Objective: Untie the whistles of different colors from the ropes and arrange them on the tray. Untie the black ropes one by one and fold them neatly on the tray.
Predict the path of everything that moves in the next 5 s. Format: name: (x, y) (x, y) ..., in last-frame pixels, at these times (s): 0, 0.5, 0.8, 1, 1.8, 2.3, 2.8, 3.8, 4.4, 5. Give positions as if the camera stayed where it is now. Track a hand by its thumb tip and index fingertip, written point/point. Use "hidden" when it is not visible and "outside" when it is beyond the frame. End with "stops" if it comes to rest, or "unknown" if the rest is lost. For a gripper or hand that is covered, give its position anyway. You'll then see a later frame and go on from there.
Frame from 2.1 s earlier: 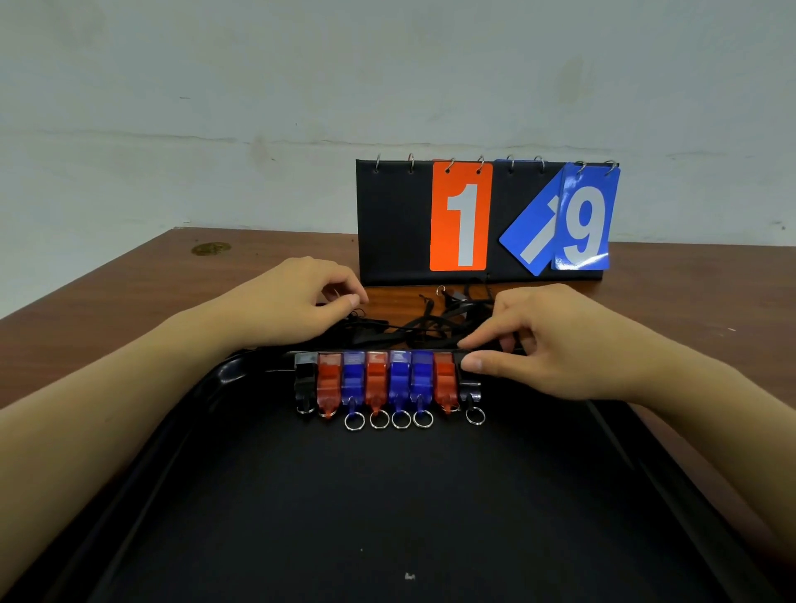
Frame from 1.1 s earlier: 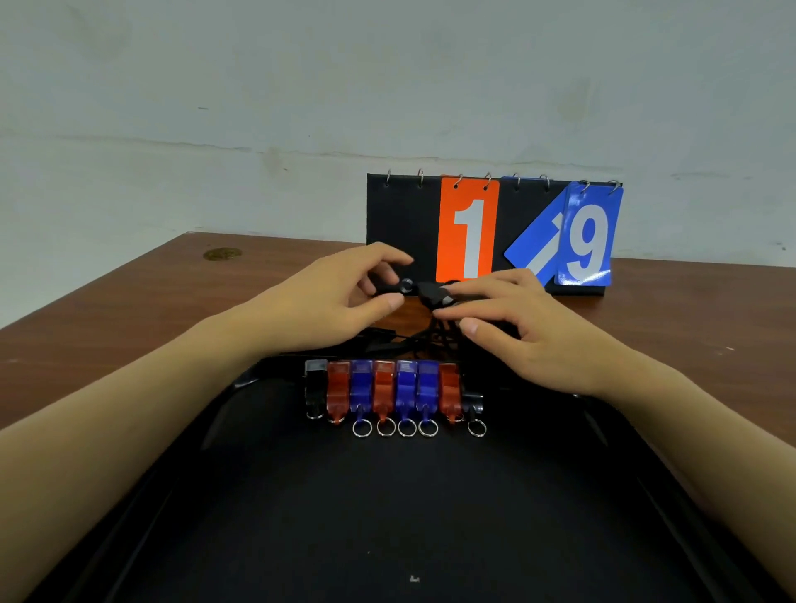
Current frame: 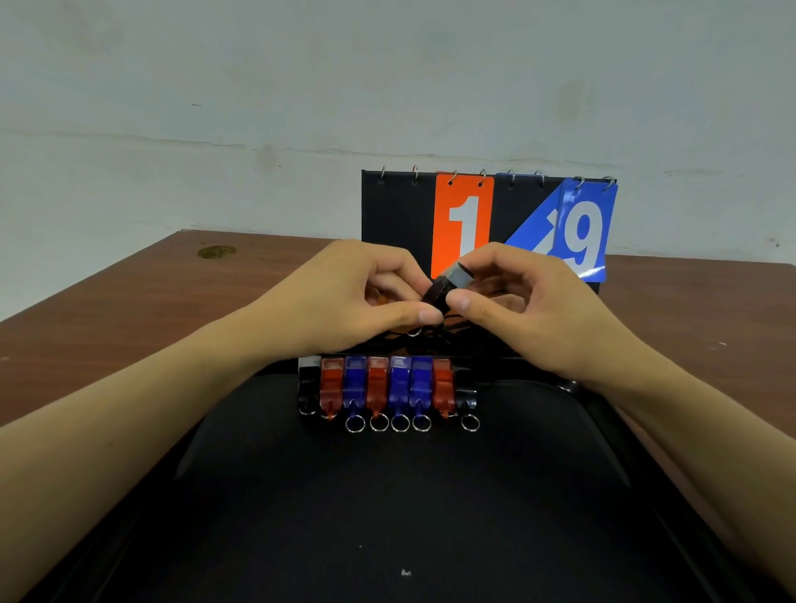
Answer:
black whistle: (446, 287) (497, 330) (498, 382) (494, 385) (486, 382) stops
black rope: hidden hidden hidden hidden hidden hidden hidden (439, 333) (402, 274) (368, 200)
left hand: (434, 311)/(432, 297) (422, 318)/(419, 328) (418, 324)/(421, 332) (417, 325)/(422, 334) (410, 308)/(411, 329) (390, 279)/(400, 315) (407, 296)/(423, 326) (399, 301)/(395, 332) (397, 256)/(423, 268) (298, 160)/(355, 204)
right hand: (449, 299)/(445, 281) (497, 325)/(488, 325) (498, 373)/(489, 366) (493, 377)/(487, 366) (480, 365)/(474, 355) (521, 298)/(503, 300) (500, 319)/(487, 326) (490, 287)/(469, 329) (425, 257)/(416, 254) (521, 214)/(509, 229)

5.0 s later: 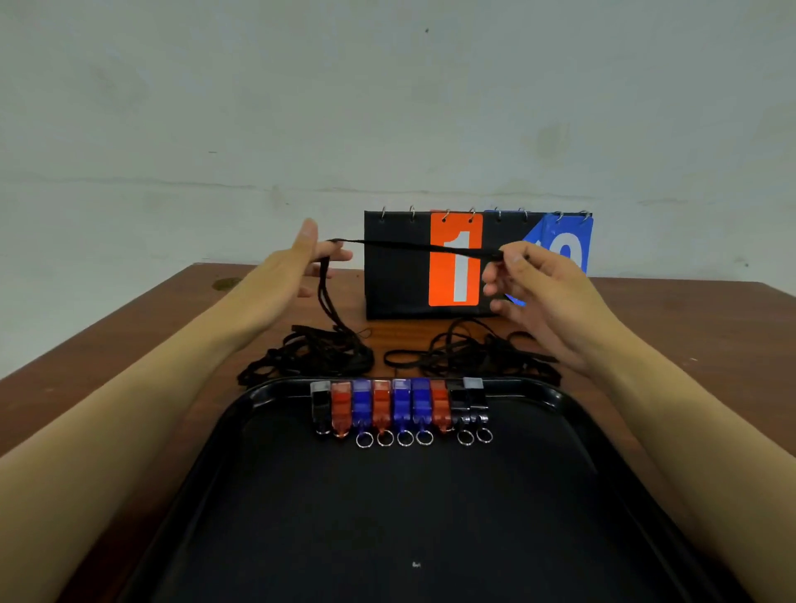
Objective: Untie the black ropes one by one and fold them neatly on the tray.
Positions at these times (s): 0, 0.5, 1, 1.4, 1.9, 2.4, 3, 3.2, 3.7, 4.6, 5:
black rope: (373, 245) (379, 262) (390, 288) (404, 267) (404, 322) (404, 318) (406, 325) (401, 331) (393, 413) (398, 464) (400, 461)
left hand: (315, 216)/(361, 247) (309, 208)/(348, 218) (366, 219)/(428, 232) (367, 245)/(381, 254) (334, 330)/(332, 332) (335, 301)/(328, 324) (325, 329)/(336, 330) (321, 331)/(330, 329) (308, 417)/(306, 411) (317, 469)/(311, 447) (357, 339)/(337, 367)
right hand: (504, 254)/(494, 267) (475, 297)/(462, 306) (435, 333)/(409, 324) (475, 275)/(463, 285) (482, 314)/(479, 330) (482, 322)/(483, 342) (492, 307)/(478, 306) (492, 321)/(475, 320) (482, 406)/(486, 404) (491, 464)/(489, 437) (515, 346)/(502, 335)

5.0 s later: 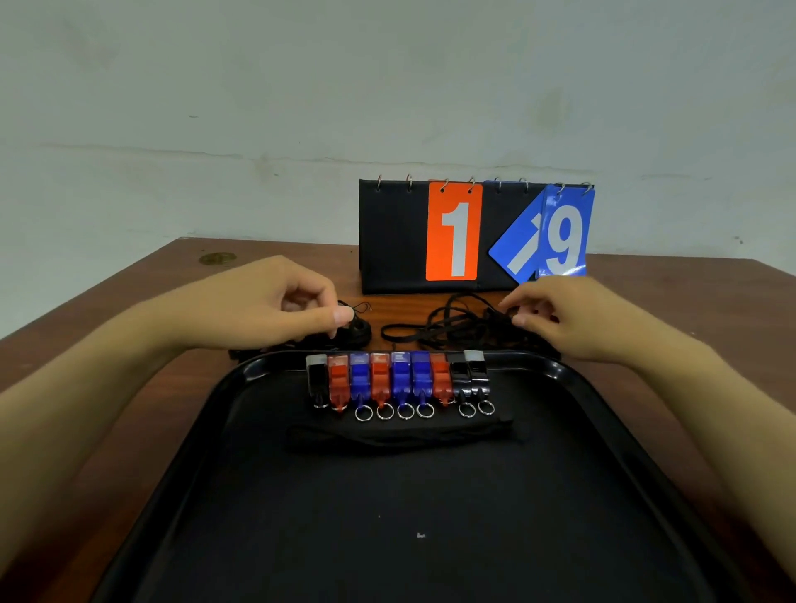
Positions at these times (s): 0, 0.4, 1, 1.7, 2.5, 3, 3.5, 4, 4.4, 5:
black rope: (479, 323) (490, 323) (438, 297) (365, 254) (343, 317) (386, 255) (379, 259) (300, 263) (377, 247) (348, 227)
left hand: (356, 310)/(335, 340) (360, 311)/(356, 339) (399, 299)/(422, 266) (327, 256)/(321, 258) (365, 255)/(386, 259) (325, 229)/(339, 229) (316, 229)/(327, 233) (293, 204)/(305, 206) (383, 252)/(400, 238) (358, 225)/(356, 162)
right hand: (516, 320)/(503, 309) (521, 331)/(514, 329) (449, 284)/(451, 284) (481, 263)/(483, 279) (437, 318)/(429, 325) (479, 278)/(478, 284) (476, 268)/(462, 222) (492, 284)/(482, 293) (436, 285)/(425, 237) (454, 265)/(423, 269)

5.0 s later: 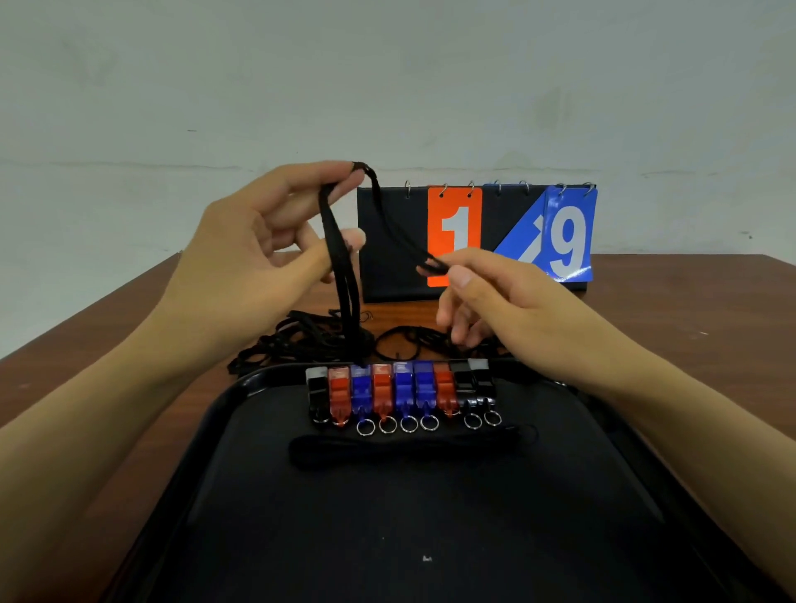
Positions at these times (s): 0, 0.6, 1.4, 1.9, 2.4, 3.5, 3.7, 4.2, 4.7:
black rope: (342, 236) (358, 279) (382, 290) (386, 265) (399, 281) (395, 473) stops
black rope: hidden hidden hidden hidden hidden hidden (500, 336) (506, 334) (505, 312)
left hand: (352, 234)/(349, 170) (382, 257)/(397, 192) (350, 238)/(392, 192) (317, 228)/(326, 235) (324, 279)/(322, 278) (333, 418)/(279, 442) (354, 348)/(310, 379) (361, 332)/(340, 365) (364, 304)/(369, 319)
right hand: (453, 271)/(422, 277) (428, 302)/(429, 261) (428, 345)/(418, 384) (463, 294)/(458, 299) (484, 277)/(485, 296) (520, 299)/(532, 323) (520, 323)/(516, 319) (541, 345)/(523, 334) (520, 265)/(525, 280)

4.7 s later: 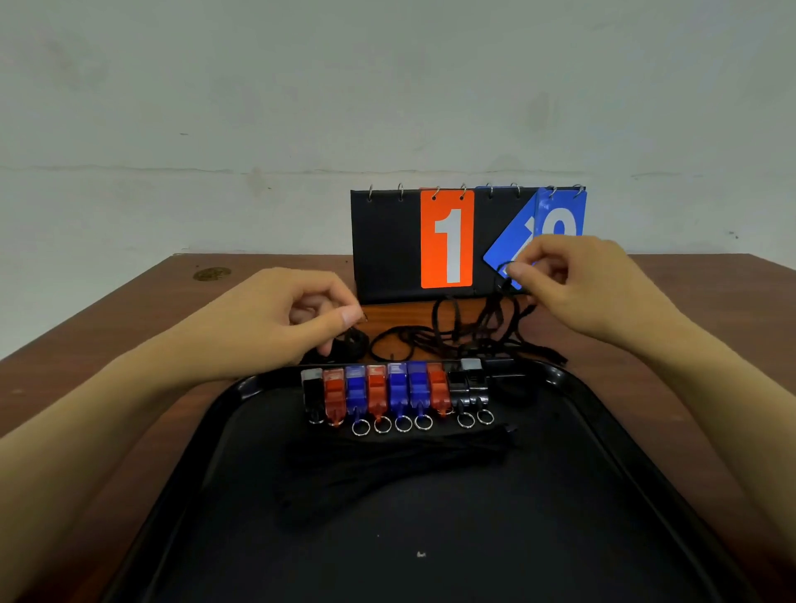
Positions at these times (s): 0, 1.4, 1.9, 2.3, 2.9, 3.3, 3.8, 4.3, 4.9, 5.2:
black rope: (498, 313) (438, 326) (413, 298) (415, 291) (387, 256) (400, 267) (303, 314) (322, 304) (374, 264) (381, 277)
left hand: (358, 307)/(363, 321) (381, 303)/(381, 309) (337, 262)/(341, 267) (368, 276)/(376, 274) (261, 234)/(268, 235) (269, 240)/(273, 244) (297, 245)/(314, 253) (309, 227)/(332, 238) (283, 214)/(295, 227) (262, 221)/(279, 224)
right hand: (511, 267)/(516, 282) (490, 259)/(466, 267) (553, 267)/(523, 274) (428, 330)/(409, 315) (515, 276)/(512, 305) (531, 266)/(533, 291) (493, 286)/(485, 298) (458, 303)/(436, 307) (458, 280)/(425, 277) (497, 258)/(467, 263)

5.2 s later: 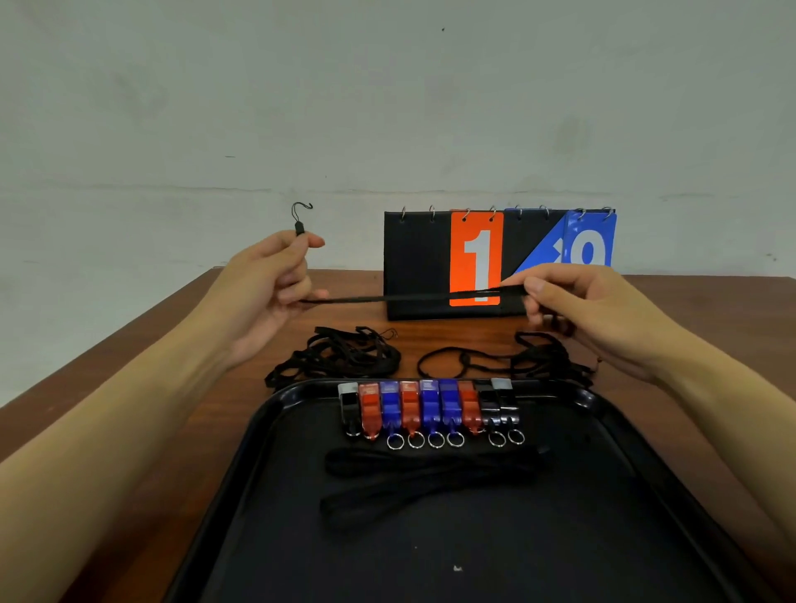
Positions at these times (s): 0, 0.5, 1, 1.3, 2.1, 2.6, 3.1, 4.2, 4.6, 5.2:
black rope: (417, 297) (434, 362) (424, 386) (441, 333) (443, 339) (447, 450) (444, 459) stops
black rope: hidden hidden hidden hidden hidden (373, 356) (373, 356) (356, 299) (437, 333) (441, 318)
left hand: (308, 243)/(324, 246) (373, 274)/(400, 260) (440, 345)/(423, 323) (423, 341)/(421, 310) (362, 348)/(376, 334) (352, 456)/(373, 449) (370, 331)/(375, 349) (356, 291)/(367, 272) (425, 338)/(436, 323) (394, 317)/(395, 323)
right hand: (530, 282)/(501, 286) (505, 292)/(476, 283) (458, 339)/(429, 316) (479, 306)/(465, 315) (526, 324)/(522, 337) (528, 429)/(525, 435) (521, 363)/(547, 409) (508, 317)/(491, 319) (455, 353)/(436, 322) (483, 319)/(476, 330)

